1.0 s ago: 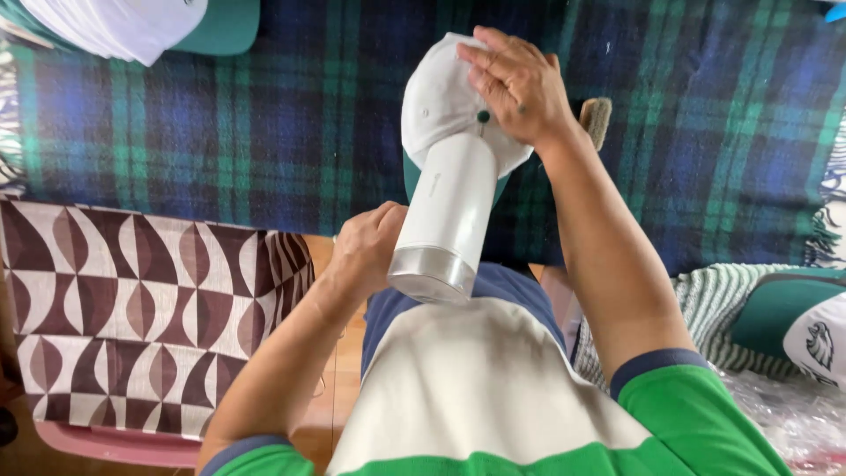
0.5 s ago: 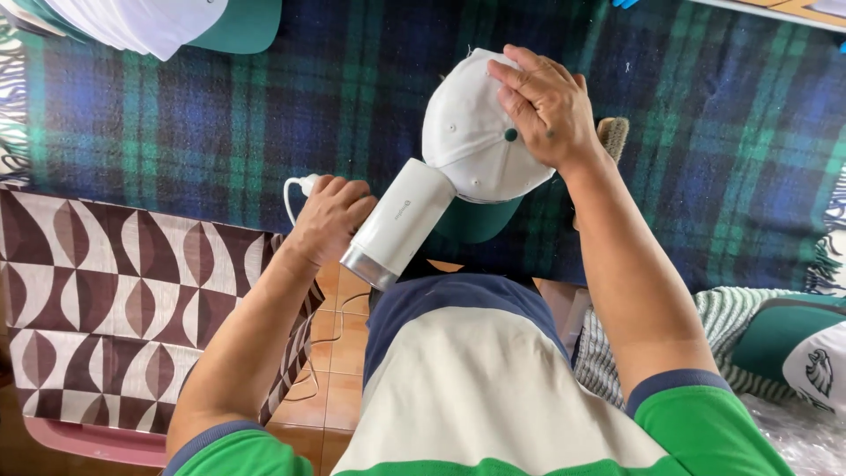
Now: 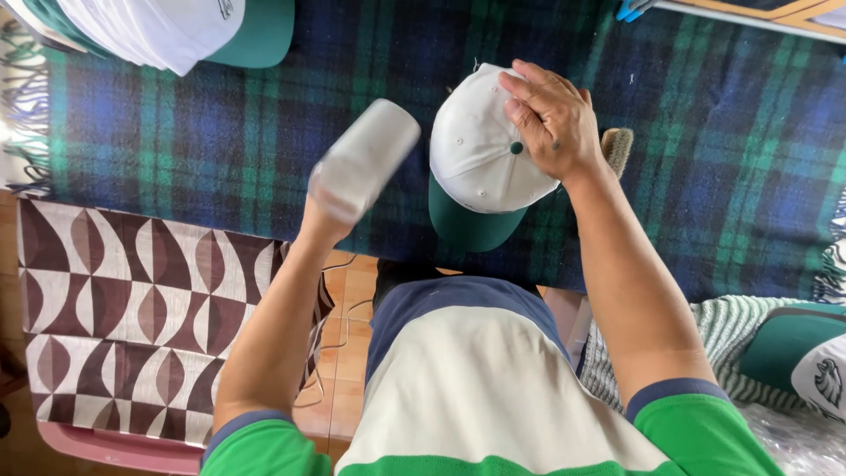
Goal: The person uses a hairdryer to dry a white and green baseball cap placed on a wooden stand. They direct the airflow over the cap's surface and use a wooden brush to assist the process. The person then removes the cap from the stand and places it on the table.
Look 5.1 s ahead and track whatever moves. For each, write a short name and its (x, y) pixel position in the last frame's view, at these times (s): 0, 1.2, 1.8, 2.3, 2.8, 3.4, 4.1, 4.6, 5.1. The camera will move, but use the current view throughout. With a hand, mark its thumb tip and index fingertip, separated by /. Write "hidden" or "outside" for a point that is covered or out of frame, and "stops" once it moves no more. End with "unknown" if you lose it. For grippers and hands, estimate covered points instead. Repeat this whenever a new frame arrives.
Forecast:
white hairdryer: (362, 161) (353, 98) stops
wooden brush: (616, 153) (464, 256) (471, 261) (466, 258) (460, 248) (493, 238) (598, 134) (622, 164) (623, 163)
left hand: (372, 192)/(354, 178) (506, 284)/(506, 241) (402, 199)/(446, 205) (393, 204)/(438, 211) (403, 202)/(441, 211) (434, 214)/(436, 219) (436, 218)/(440, 220) (429, 210)/(430, 212) (430, 134)/(433, 119)
right hand: (512, 102)/(501, 79) (494, 272)/(503, 262) (501, 283)/(496, 270) (500, 283)/(491, 265) (491, 270)/(481, 249) (526, 252)/(520, 242) (611, 157)/(617, 166) (611, 178)/(628, 192) (580, 135)/(546, 122)

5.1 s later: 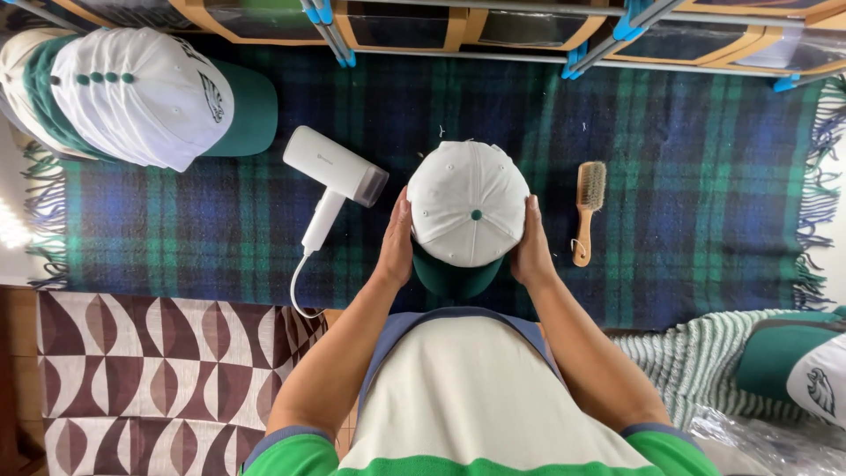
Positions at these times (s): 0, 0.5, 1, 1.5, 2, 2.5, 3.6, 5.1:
white and green baseball cap: (467, 217) (472, 130) (476, 125) (473, 241) (459, 258) (459, 257) (465, 268) (462, 258)
left hand: (403, 204)/(407, 187) (411, 99)/(417, 89) (410, 102)/(415, 107) (408, 222)/(407, 212) (407, 245)/(399, 223) (453, 243)/(456, 234) (414, 218)/(416, 220) (446, 225)/(439, 213)
right hand: (536, 194)/(507, 181) (544, 97)/(520, 97) (545, 73)/(532, 81) (550, 207)/(524, 206) (517, 237)/(518, 216) (486, 243)/(482, 234) (505, 232)/(499, 219) (492, 242)/(482, 195)

